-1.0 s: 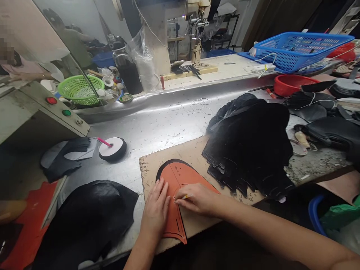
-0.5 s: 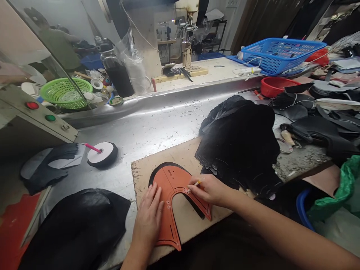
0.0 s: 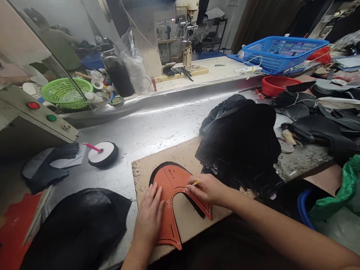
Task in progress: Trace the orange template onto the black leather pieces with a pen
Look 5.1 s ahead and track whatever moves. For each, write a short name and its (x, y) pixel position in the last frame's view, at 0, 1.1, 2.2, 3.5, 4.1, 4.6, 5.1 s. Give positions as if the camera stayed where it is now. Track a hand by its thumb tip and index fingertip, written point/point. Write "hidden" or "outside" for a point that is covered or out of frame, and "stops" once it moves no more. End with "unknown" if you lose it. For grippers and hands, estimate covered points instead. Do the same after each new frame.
white and yellow pen: (193, 184) (214, 200) (176, 157) (176, 163) (175, 166) (177, 168) (171, 194)
right hand: (188, 185)/(188, 189) (207, 207)/(204, 211) (170, 172)/(172, 167) (172, 174)/(169, 169) (174, 176)/(169, 174) (175, 176)/(170, 173) (165, 199)/(164, 200)

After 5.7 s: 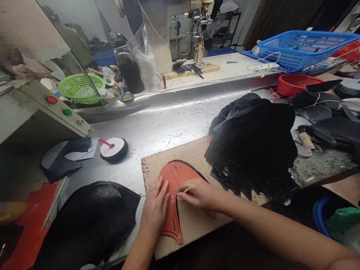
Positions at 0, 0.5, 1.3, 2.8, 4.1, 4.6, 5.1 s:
orange shoe template: (177, 180) (177, 180) (177, 180) (177, 180) (198, 172) (181, 177) (179, 176)
white and yellow pen: (184, 191) (198, 181) (198, 190) (217, 173) (221, 145) (194, 164) (191, 164)
left hand: (167, 193)/(169, 181) (167, 192)/(169, 180) (168, 193)/(169, 181) (167, 192)/(169, 178) (154, 195)/(154, 178) (165, 188)/(168, 175) (168, 188)/(169, 174)
right hand: (180, 192)/(178, 195) (192, 182)/(190, 186) (190, 196)/(187, 198) (204, 170)/(198, 171) (212, 146)/(214, 148) (192, 175)/(187, 171) (190, 172)/(185, 169)

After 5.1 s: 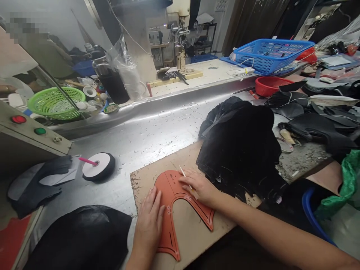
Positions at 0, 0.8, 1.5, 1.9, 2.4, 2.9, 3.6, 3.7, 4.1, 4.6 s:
white and yellow pen: (184, 175) (187, 177) (177, 204) (177, 208) (197, 192) (196, 191) (172, 246) (173, 248) (215, 208) (224, 203)
right hand: (184, 185)/(178, 182) (188, 186)/(180, 176) (171, 210)/(170, 211) (173, 212)/(172, 213) (191, 196)/(190, 199) (190, 193)/(189, 197) (163, 258)/(161, 257) (164, 259)/(163, 257) (208, 217)/(205, 223) (219, 207)/(217, 210)

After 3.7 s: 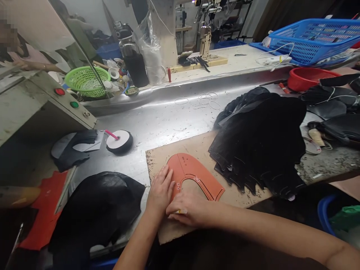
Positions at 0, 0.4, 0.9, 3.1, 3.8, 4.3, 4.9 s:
orange shoe template: (184, 171) (184, 171) (184, 171) (229, 150) (182, 165) stops
white and yellow pen: (179, 212) (222, 186) (231, 184) (269, 140) (192, 154) (193, 154) (200, 156)
stack of black leather pieces: (100, 208) (100, 208) (100, 208) (175, 178) (193, 180) stops
left hand: (173, 181)/(173, 170) (173, 180)/(173, 168) (173, 179)/(173, 166) (170, 156)/(169, 154) (171, 172)/(172, 159) stops
right hand: (170, 217)/(169, 217) (214, 192)/(210, 198) (226, 187)/(222, 190) (244, 131)/(240, 132) (187, 155)/(184, 155) (188, 155)/(185, 156) (190, 155)/(184, 146)

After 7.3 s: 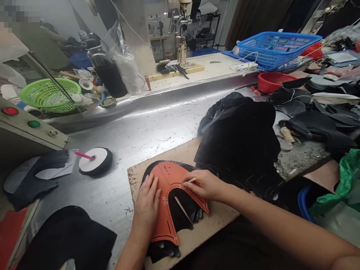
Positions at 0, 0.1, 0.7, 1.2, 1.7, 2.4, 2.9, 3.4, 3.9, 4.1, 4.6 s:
orange shoe template: (170, 181) (170, 181) (170, 181) (170, 181) (170, 181) (169, 181) (177, 180) (176, 186) (243, 132) (249, 129) (165, 186)
white and yellow pen: (191, 181) (190, 181) (170, 233) (212, 198) (218, 193) (184, 166) (194, 165) (190, 169) (271, 125) (307, 125) (179, 173)
black leather piece: hidden hidden hidden hidden hidden (150, 166) (152, 173) (188, 199) (247, 155) (246, 161) hidden
left hand: (159, 190)/(159, 177) (159, 190)/(159, 177) (160, 192)/(160, 179) (160, 190)/(159, 177) (160, 188)/(159, 175) (157, 189)/(150, 173) (154, 191)/(150, 177) (151, 189)/(151, 189) (147, 184)/(142, 174) (155, 188)/(151, 177) (153, 196)/(151, 181)
right hand: (185, 183)/(182, 186) (183, 184)/(182, 187) (158, 247)/(155, 247) (203, 206)/(199, 208) (212, 195)/(208, 198) (176, 170)/(177, 167) (186, 168)/(188, 169) (180, 172)/(181, 169) (254, 124)/(259, 124) (265, 119)/(269, 116) (173, 175)/(169, 170)

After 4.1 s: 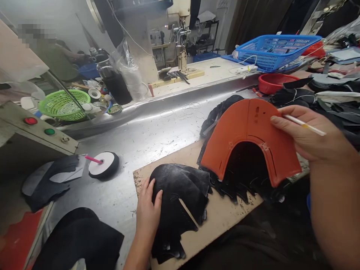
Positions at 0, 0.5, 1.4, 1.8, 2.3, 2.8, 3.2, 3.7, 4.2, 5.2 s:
orange shoe template: (249, 130) (169, 188) (168, 186) (168, 188) (168, 186) stops
white and yellow pen: (304, 125) (182, 175) (179, 177) (181, 178) (181, 177) (182, 178) (174, 195) (170, 202) (179, 190) (191, 183)
left hand: (159, 189)/(155, 179) (158, 198)/(156, 183) (158, 196)/(157, 183) (158, 199)/(158, 184) (156, 195)/(158, 179) (158, 193)/(159, 179) stops
right hand: (263, 121)/(267, 118) (177, 177)/(173, 172) (174, 174)/(170, 174) (176, 174)/(172, 174) (178, 173)/(172, 171) (177, 173)/(172, 172) (167, 196)/(162, 196) (163, 206)/(161, 207) (172, 196)/(172, 200) (184, 185)/(183, 190)

